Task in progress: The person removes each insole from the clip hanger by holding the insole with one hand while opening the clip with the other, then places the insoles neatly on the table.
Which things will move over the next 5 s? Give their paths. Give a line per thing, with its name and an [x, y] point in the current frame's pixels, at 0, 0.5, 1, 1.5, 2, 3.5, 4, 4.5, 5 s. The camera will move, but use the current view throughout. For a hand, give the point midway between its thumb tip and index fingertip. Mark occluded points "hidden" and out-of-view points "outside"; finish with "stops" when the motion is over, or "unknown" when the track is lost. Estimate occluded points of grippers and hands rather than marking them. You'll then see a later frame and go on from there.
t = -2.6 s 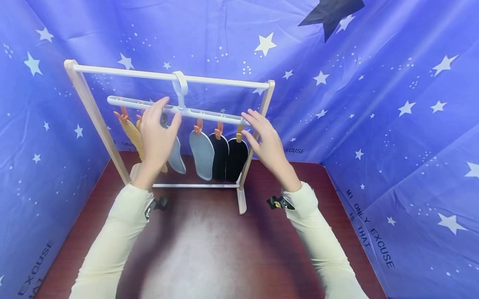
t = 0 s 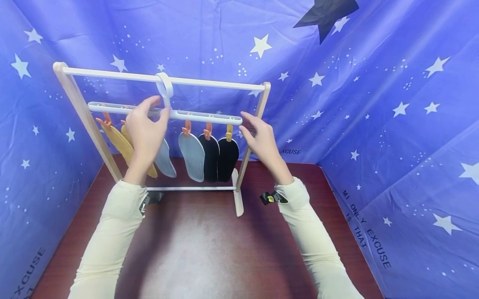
black insole: [228, 159] [228, 159] [228, 159] [228, 159] [228, 164] [230, 169] stops
left hand: [169, 101] [191, 113] [224, 133] [230, 133] [231, 132] [236, 135] stops
right hand: [246, 120] [247, 134] [247, 147] [243, 157] [240, 164] [244, 168] stops

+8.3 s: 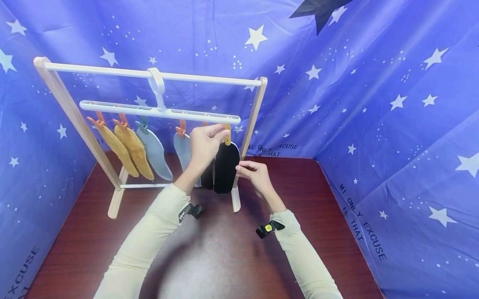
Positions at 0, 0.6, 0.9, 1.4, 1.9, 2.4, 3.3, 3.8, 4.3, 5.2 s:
black insole: [227, 168] [228, 167] [228, 167] [229, 167] [231, 167] [237, 164] [254, 155] [262, 151] [260, 162] [258, 174]
right hand: [243, 166] [244, 166] [244, 166] [245, 166] [248, 165] [254, 162] [272, 152] [279, 149] [276, 157] [273, 170]

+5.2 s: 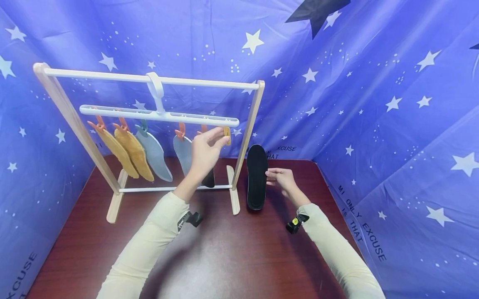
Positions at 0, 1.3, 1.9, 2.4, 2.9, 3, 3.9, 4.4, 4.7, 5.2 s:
black insole: [257, 177] [255, 191] [253, 194] [252, 195] [252, 197] [252, 197] [252, 199] stops
right hand: [272, 172] [270, 185] [267, 188] [267, 189] [266, 190] [266, 191] [266, 193] stops

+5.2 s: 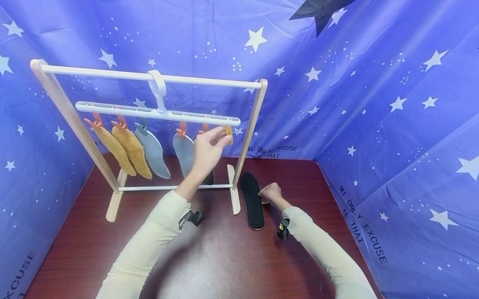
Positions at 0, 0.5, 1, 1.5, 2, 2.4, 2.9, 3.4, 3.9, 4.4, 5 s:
black insole: [209, 179] [209, 179] [209, 179] [209, 179] [209, 179] [209, 179] [209, 179] [209, 179] [209, 179] [209, 179] [209, 161]
left hand: [235, 132] [235, 131] [235, 131] [235, 132] [235, 132] [235, 132] [233, 134] [205, 126] [207, 129] [210, 128] [210, 126]
right hand: [265, 196] [265, 196] [265, 196] [265, 196] [265, 196] [266, 196] [267, 192] [265, 166] [248, 155] [226, 159] [226, 154]

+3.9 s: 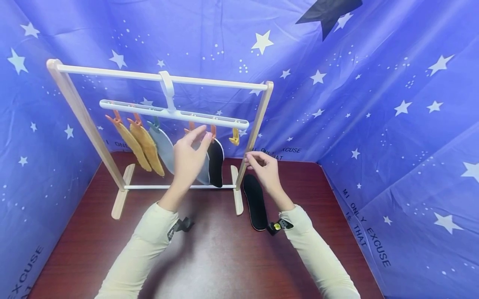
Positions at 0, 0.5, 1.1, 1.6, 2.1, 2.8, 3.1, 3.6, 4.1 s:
right hand: [253, 156] [231, 159] [231, 154] stops

